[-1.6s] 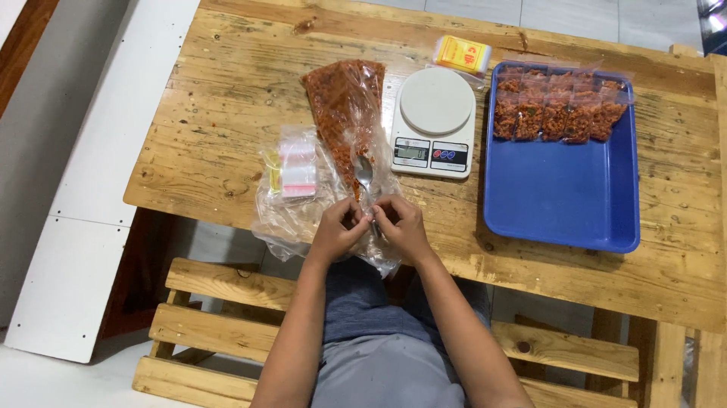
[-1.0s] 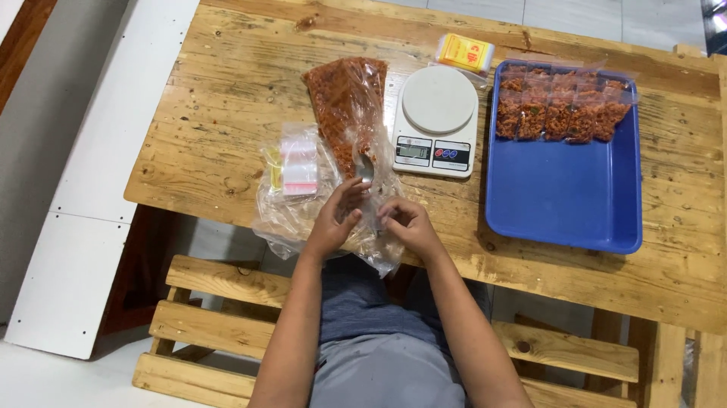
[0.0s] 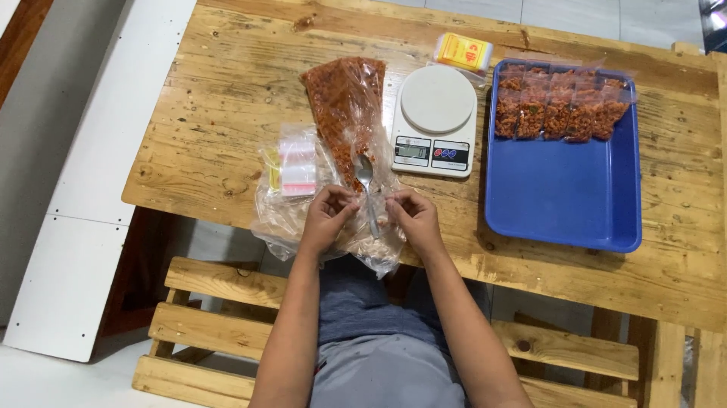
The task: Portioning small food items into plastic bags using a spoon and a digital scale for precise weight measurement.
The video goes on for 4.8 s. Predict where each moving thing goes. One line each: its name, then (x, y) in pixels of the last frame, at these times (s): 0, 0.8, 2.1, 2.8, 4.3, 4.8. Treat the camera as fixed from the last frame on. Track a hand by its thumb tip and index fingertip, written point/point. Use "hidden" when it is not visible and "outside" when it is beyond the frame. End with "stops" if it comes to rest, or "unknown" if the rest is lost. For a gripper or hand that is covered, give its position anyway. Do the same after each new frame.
small clear zip bag: (373, 209) (366, 220) stops
left hand: (358, 204)/(350, 193) (387, 243)/(380, 197) (376, 219)/(367, 212) (363, 218)/(363, 209) (370, 218)/(353, 212) (374, 221)/(360, 215)
right hand: (387, 203)/(387, 198) (377, 215)/(378, 210) (368, 218)/(371, 209) (359, 239)/(364, 207) (364, 230)/(369, 212) (372, 220)/(369, 215)

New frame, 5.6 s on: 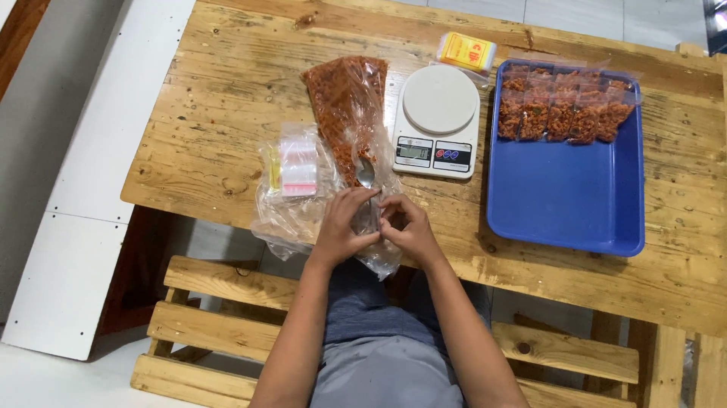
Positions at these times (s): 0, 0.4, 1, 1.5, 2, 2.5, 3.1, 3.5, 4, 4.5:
metal spoon: (369, 192) (369, 192) (369, 192) (369, 192) (369, 192) (370, 195) (377, 196) (389, 185) (385, 195) (390, 203)
left hand: (380, 236)/(377, 193) (375, 234)/(373, 199) (380, 229)/(368, 207) (384, 233)/(371, 192) (378, 234)/(373, 195) (380, 223)/(365, 191) stops
right hand: (380, 223)/(378, 206) (373, 226)/(374, 215) (374, 220)/(378, 218) (377, 218)/(375, 215) (374, 219)/(373, 216) (375, 209)/(381, 200) (381, 212)/(383, 204) (397, 200)/(404, 193) (394, 199)/(392, 198) (400, 203)/(397, 215)

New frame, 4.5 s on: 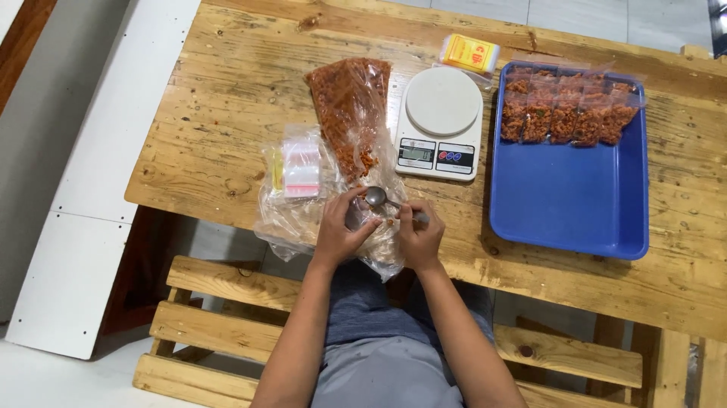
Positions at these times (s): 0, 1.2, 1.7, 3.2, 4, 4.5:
metal spoon: (393, 204) (382, 194) (395, 190) (405, 207) stops
left hand: (381, 224)/(365, 191) (382, 223)/(365, 190) (381, 221)/(363, 188) (385, 228)/(369, 187) (389, 241)/(373, 190) (385, 234)/(371, 189)
right hand: (403, 204)/(400, 216) (384, 207)/(381, 207) (412, 196)/(403, 200) (442, 198)/(427, 209) stops

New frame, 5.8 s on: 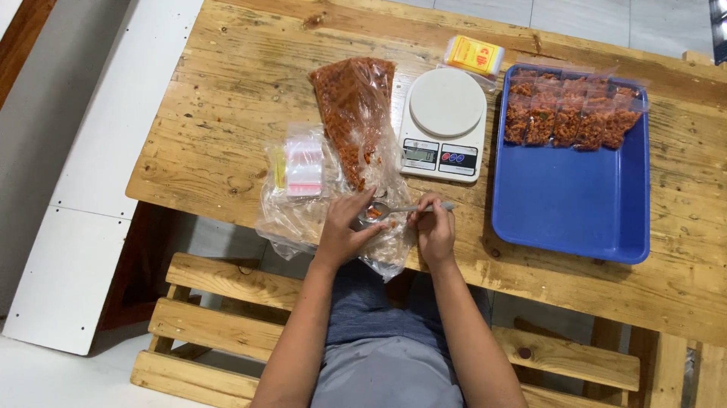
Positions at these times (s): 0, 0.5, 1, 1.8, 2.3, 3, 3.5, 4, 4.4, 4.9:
metal spoon: (403, 210) (406, 208) (395, 210) (381, 221) (381, 216) (388, 205) (371, 206) (371, 206) (372, 205) (385, 201)
left hand: (387, 229)/(376, 189) (388, 227)/(379, 192) (390, 227)/(381, 198) (380, 220)/(367, 210) (384, 229)/(363, 207) (383, 226)/(362, 211) (373, 224)/(364, 215) (371, 225)/(364, 216) (372, 227)/(366, 214) (385, 236)/(369, 202)
right hand: (439, 198)/(422, 208) (443, 196)/(424, 207) (419, 197)/(405, 214) (395, 211)/(388, 236) (393, 207)/(388, 227) (380, 224)/(386, 221) (367, 223)/(377, 219) (365, 227)/(374, 222) (366, 224)/(376, 219) (377, 216)/(392, 214)

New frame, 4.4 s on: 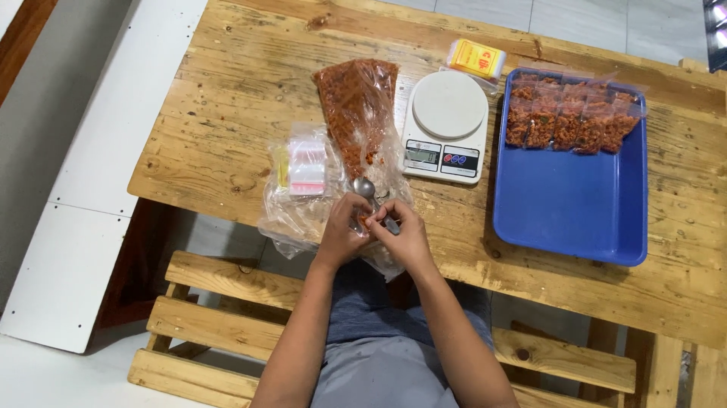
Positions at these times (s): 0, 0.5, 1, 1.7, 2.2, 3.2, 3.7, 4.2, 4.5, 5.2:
metal spoon: (375, 204) (389, 200) (397, 196) (393, 200) (395, 199) (412, 222) (406, 223) (410, 222) (408, 223) (430, 195)
small clear zip bag: (362, 223) (375, 218) (377, 214) (371, 221) stops
left hand: (375, 225)/(369, 213) (388, 235)/(373, 200) (376, 225)/(369, 208) (388, 240)/(383, 201) (388, 242)/(384, 197) (391, 234)/(381, 197) (387, 239)/(381, 202) (391, 245)/(383, 201) (391, 243)/(382, 201) (390, 236)/(379, 203)
right hand: (369, 223)/(378, 218) (380, 215)/(395, 212) (392, 210)/(407, 209) (386, 219)/(398, 219) (387, 217)/(398, 216) (427, 222)/(418, 238) (419, 217)/(412, 236) (422, 215)/(415, 233) (425, 215)/(418, 232) (449, 199)/(435, 208)

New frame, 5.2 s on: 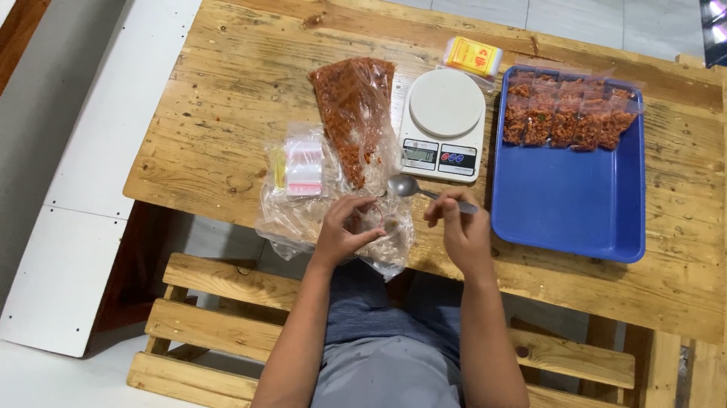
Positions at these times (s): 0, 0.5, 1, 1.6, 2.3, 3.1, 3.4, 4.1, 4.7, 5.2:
metal spoon: (428, 194) (386, 188) (407, 190) (418, 215) (397, 219) (383, 189) (380, 186) (420, 193) (412, 221) (409, 223)
right hand: (447, 198)/(433, 207) (395, 190)/(386, 195) (435, 191)/(419, 197) (448, 209)/(431, 221) (407, 220)/(395, 228) (389, 200)/(377, 198) (389, 196)/(376, 192) (446, 200)/(430, 200) (432, 228)/(418, 232) (424, 231)/(409, 235)

